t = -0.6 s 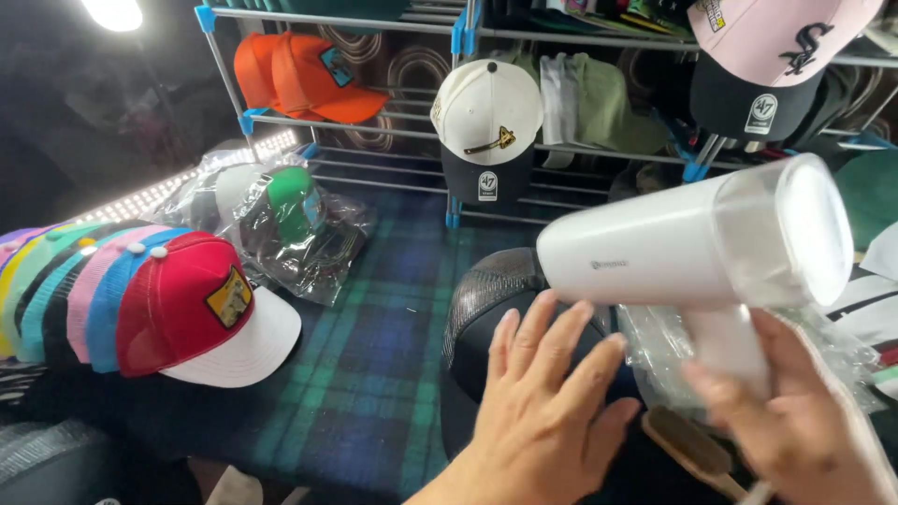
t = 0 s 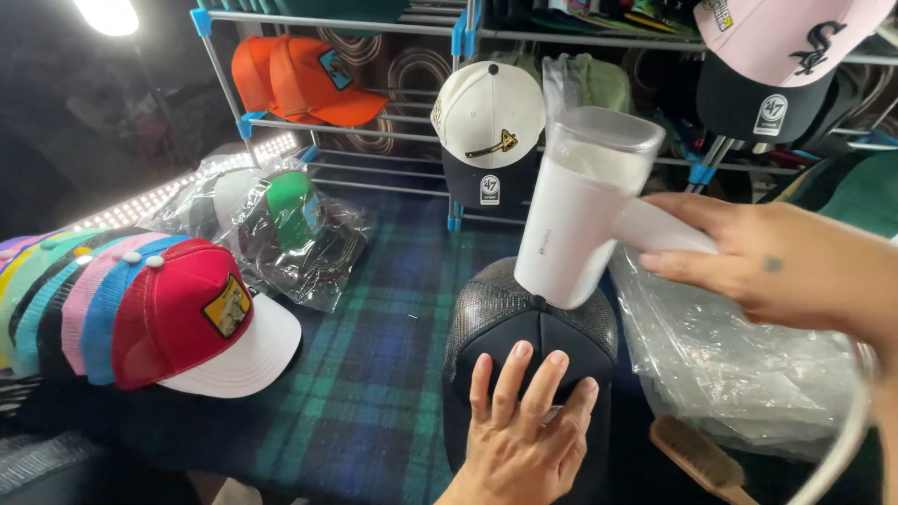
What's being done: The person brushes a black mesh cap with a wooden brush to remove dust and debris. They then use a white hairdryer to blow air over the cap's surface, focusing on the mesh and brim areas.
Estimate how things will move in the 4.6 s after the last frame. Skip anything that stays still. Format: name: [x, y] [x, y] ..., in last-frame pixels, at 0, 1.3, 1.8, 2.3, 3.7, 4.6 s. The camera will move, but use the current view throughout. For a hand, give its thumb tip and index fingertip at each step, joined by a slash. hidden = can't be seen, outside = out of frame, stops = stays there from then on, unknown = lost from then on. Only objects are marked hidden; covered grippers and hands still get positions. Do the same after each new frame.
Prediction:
white hairdryer: [589, 208] [745, 382] outside outside outside [687, 430]
left hand: [581, 410]/[588, 391] [511, 443]/[471, 387] [439, 455]/[461, 435] [385, 460]/[455, 437] [476, 481]/[484, 443] [475, 478]/[485, 462]
right hand: [652, 261]/[632, 218] [743, 480]/[758, 428] outside outside outside outside

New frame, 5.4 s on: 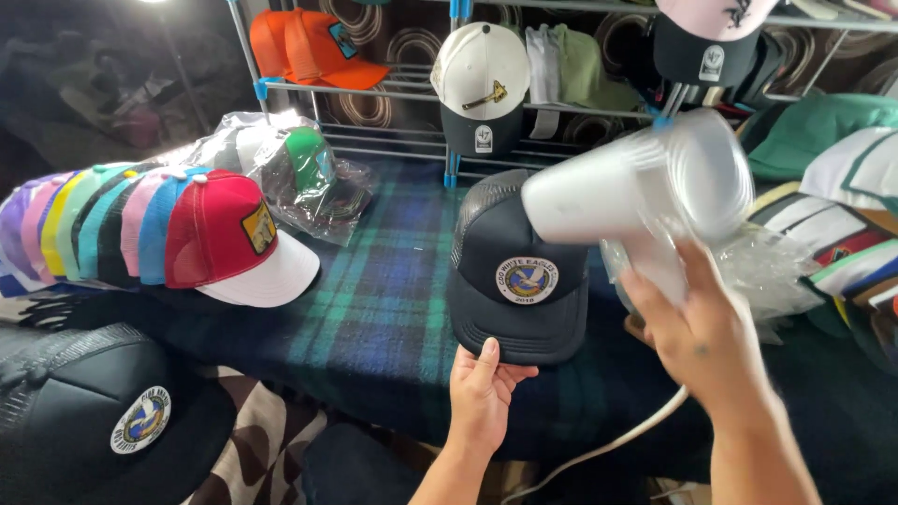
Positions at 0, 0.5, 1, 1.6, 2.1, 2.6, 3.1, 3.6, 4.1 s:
white hairdryer: [638, 194] [651, 328] [425, 298] [421, 307] [464, 249] [453, 264] [481, 176] [567, 334] [364, 210]
left hand: [492, 337]/[498, 331] [480, 338]/[500, 338] [472, 358]/[496, 340] [452, 355]/[445, 350] [473, 291]/[465, 273] [471, 303]/[456, 292] [498, 240]/[462, 219] [519, 358]/[510, 324] [384, 229]/[376, 245]
right hand: [635, 279]/[656, 240] [673, 393]/[674, 391] [461, 363]/[474, 302] [560, 304]/[567, 268] [572, 253]/[587, 219] [578, 246]/[595, 213] [579, 244]/[597, 210] [592, 246]/[593, 215] [586, 244]/[592, 212]

